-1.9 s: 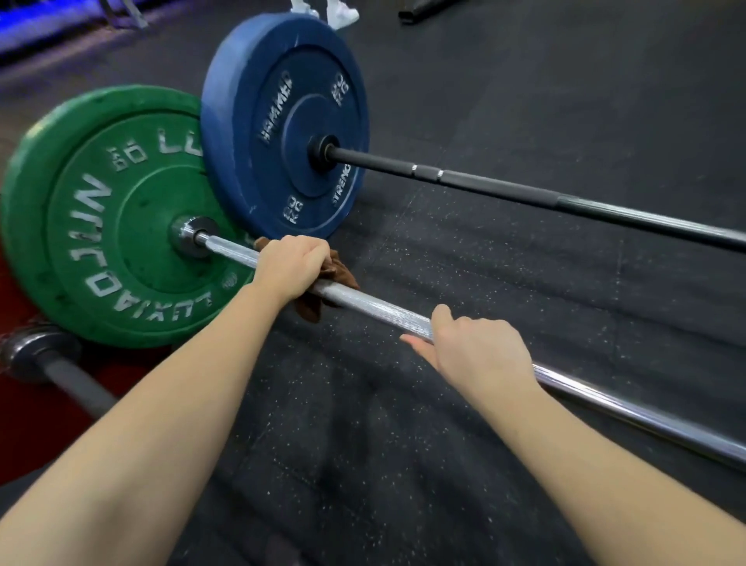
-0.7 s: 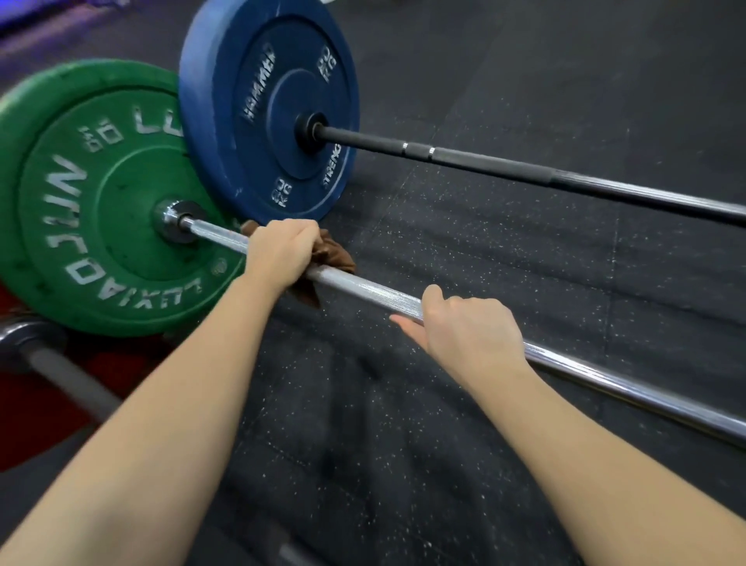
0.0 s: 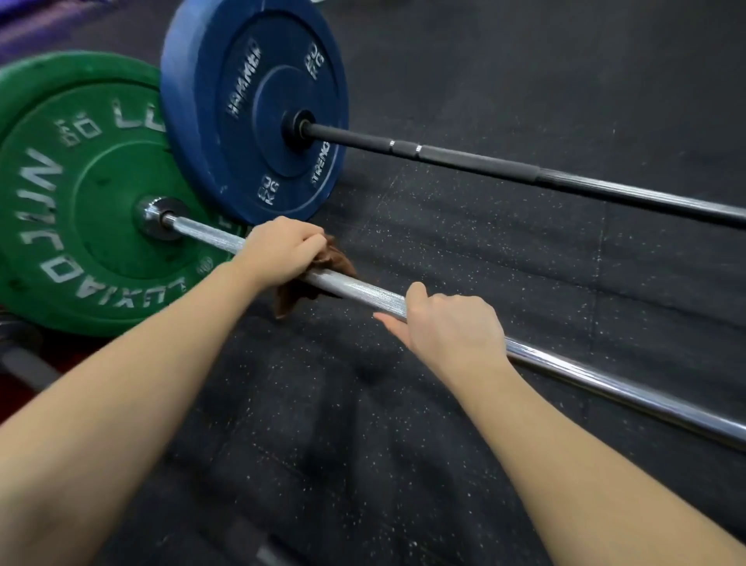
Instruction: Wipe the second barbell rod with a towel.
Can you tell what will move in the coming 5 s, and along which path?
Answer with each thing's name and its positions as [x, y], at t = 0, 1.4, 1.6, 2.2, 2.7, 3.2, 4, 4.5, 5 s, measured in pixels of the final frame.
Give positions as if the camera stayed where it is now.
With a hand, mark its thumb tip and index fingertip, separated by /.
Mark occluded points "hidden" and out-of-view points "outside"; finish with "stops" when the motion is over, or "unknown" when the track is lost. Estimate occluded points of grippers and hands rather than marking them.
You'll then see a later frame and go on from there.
brown towel: [315, 271] [369, 279] [371, 282] [406, 322] [471, 354] [433, 325] [425, 325] [387, 260] [390, 331]
left hand: [317, 239]/[307, 257] [356, 248]/[347, 274] [358, 251]/[346, 274] [414, 276]/[399, 293] [486, 297]/[465, 316] [434, 290]/[429, 304] [423, 279]/[421, 295] [378, 199]/[366, 241] [422, 278]/[411, 295]
right hand: [383, 310]/[428, 307] [429, 346]/[477, 327] [488, 360]/[532, 370] [532, 359]/[531, 361] [527, 388]/[533, 360] [553, 386]/[580, 358] [548, 392]/[601, 387] [552, 387]/[583, 364] [553, 390]/[598, 379]

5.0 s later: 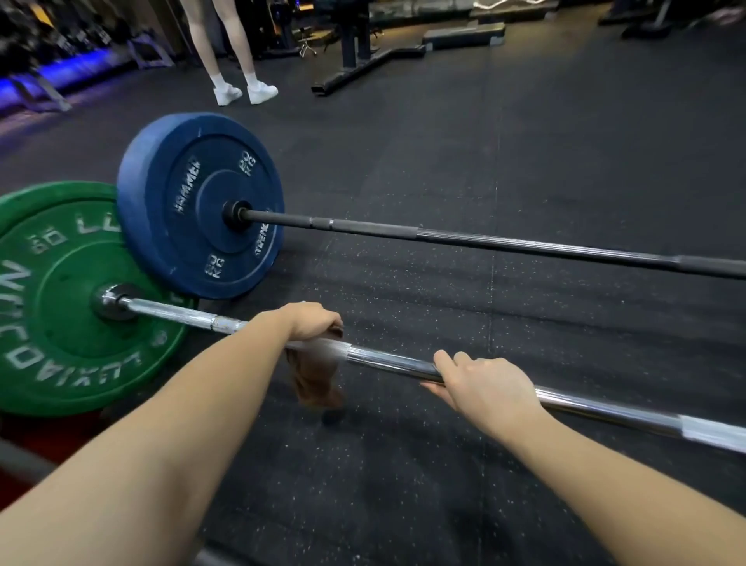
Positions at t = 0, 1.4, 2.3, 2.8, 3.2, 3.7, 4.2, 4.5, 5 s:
brown towel: [316, 368] [354, 370] [414, 373] [478, 396] [444, 383] [466, 388] [472, 401] [403, 384] [452, 397]
left hand: [336, 321]/[332, 335] [375, 326]/[353, 343] [432, 333]/[408, 352] [503, 346]/[477, 367] [474, 344]/[441, 355] [498, 354]/[463, 363] [508, 352]/[483, 362] [434, 336]/[413, 351] [484, 344]/[464, 362]
right hand: [433, 390]/[460, 375] [431, 386]/[461, 376] [539, 407]/[547, 388] [541, 398]/[547, 384] [543, 400]/[554, 388] [541, 398]/[554, 387] stops

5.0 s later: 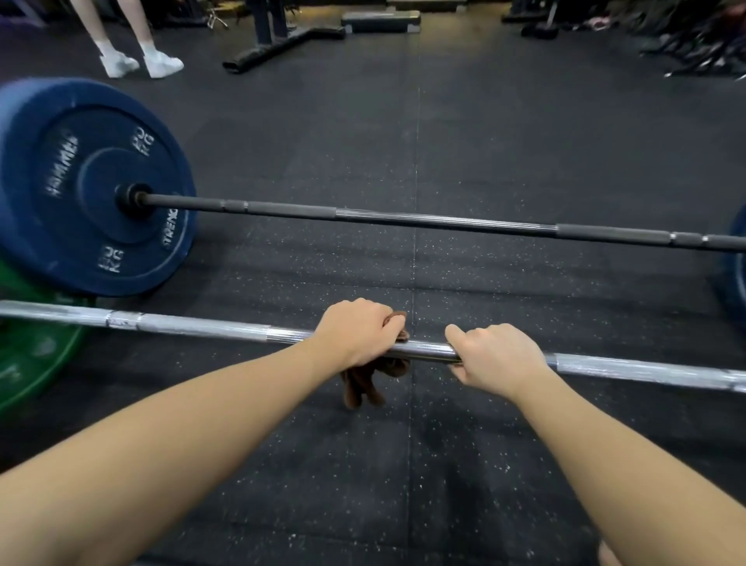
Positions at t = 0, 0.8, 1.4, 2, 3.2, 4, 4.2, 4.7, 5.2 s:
brown towel: [373, 366] [371, 364] [339, 359] [408, 366] [386, 365] [461, 372] [488, 378] [449, 363] [520, 374]
left hand: [399, 313]/[383, 332] [406, 318]/[384, 337] [363, 315]/[348, 339] [429, 315]/[407, 342] [417, 318]/[398, 339] [488, 324]/[468, 345] [505, 326]/[485, 348] [475, 324]/[447, 338] [542, 321]/[519, 348]
right hand: [447, 357]/[461, 343] [449, 356]/[463, 342] [449, 359]/[466, 343] [447, 358]/[461, 345] [468, 382]/[466, 349] [536, 372]/[565, 361] [537, 370]/[568, 358] [536, 372]/[571, 359] [530, 372]/[566, 358]

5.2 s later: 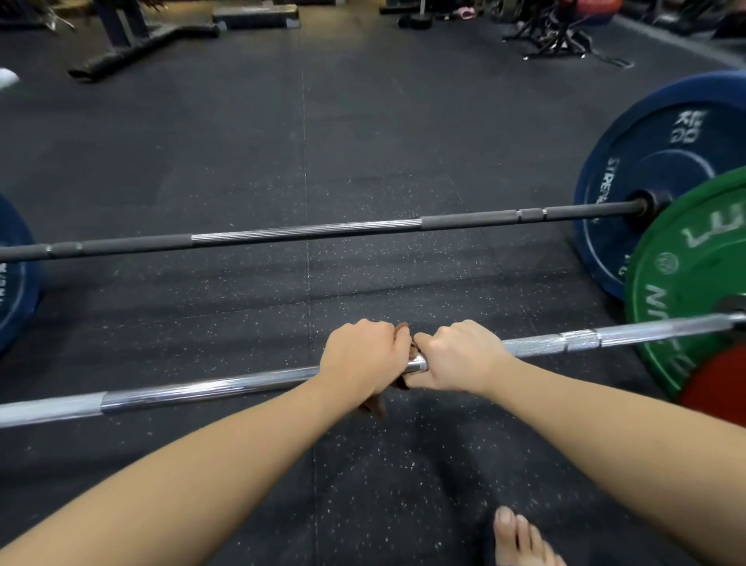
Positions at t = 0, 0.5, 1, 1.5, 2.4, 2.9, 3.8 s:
brown towel: [387, 380] [385, 380] [403, 382] [446, 379] [366, 390] [469, 385] [469, 372]
left hand: [401, 323]/[383, 354] [401, 325]/[382, 353] [413, 325]/[399, 349] [462, 319]/[445, 349] [377, 329]/[365, 350] [468, 322]/[453, 344] [475, 322]/[464, 345]
right hand: [400, 374]/[433, 352] [458, 390]/[491, 360] [477, 354]/[484, 349] [474, 356]/[487, 352] [488, 360]/[526, 345] [487, 373]/[539, 354] [593, 324]/[597, 350]

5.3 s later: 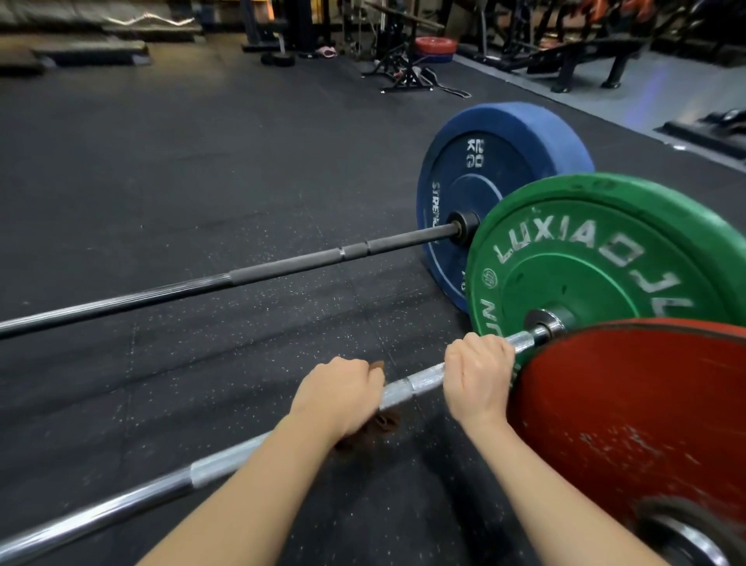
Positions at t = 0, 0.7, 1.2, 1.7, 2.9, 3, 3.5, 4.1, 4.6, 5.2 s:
brown towel: [373, 414] [360, 389] [420, 406] [419, 374] [400, 393] [389, 398] [418, 387] [469, 349] [438, 367] [482, 338]
left hand: [371, 363]/[360, 392] [361, 349]/[347, 382] [440, 334]/[428, 355] [419, 348]/[413, 375] [410, 359]/[395, 385] [399, 368]/[386, 393] [425, 351]/[416, 375] [479, 331]/[466, 354] [442, 344]/[435, 367] [482, 326]/[485, 350]
right hand: [466, 344]/[458, 368] [463, 340]/[457, 364] [463, 339]/[457, 366] [469, 348]/[470, 351] [488, 339]/[479, 325] [488, 339]/[478, 327] [489, 336]/[515, 315] [496, 338]/[511, 314] stops

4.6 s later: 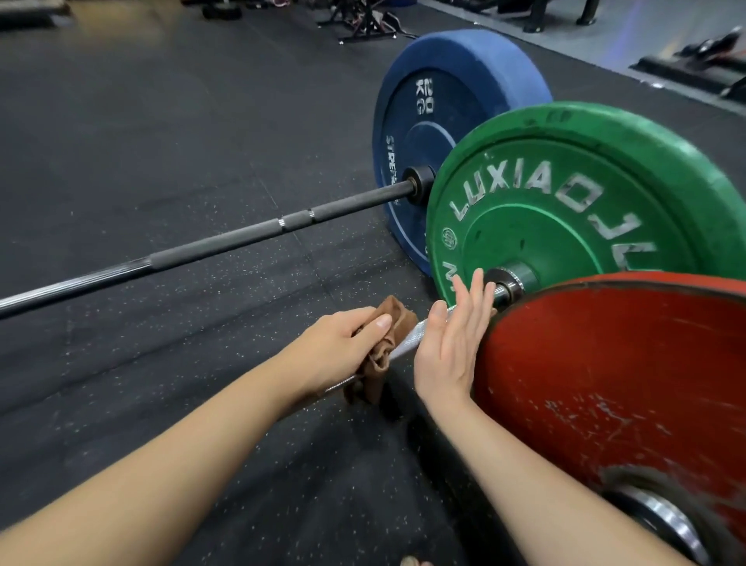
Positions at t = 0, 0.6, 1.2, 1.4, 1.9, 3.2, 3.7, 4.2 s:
brown towel: [385, 342] [433, 305] [339, 364] [355, 358] [443, 309] [423, 311] [363, 356] [283, 325]
left hand: [387, 316]/[383, 342] [433, 292]/[437, 319] [341, 341]/[337, 369] [354, 333]/[357, 359] [447, 284]/[460, 299] [427, 294]/[438, 309] [367, 329]/[354, 364] [300, 219]/[292, 274]
right hand: [445, 304]/[459, 277] [447, 302]/[464, 275] [443, 308]/[463, 277] [442, 307]/[462, 278] [456, 308]/[473, 277] [452, 301]/[476, 274] [441, 315]/[462, 282] [260, 352]/[287, 290]

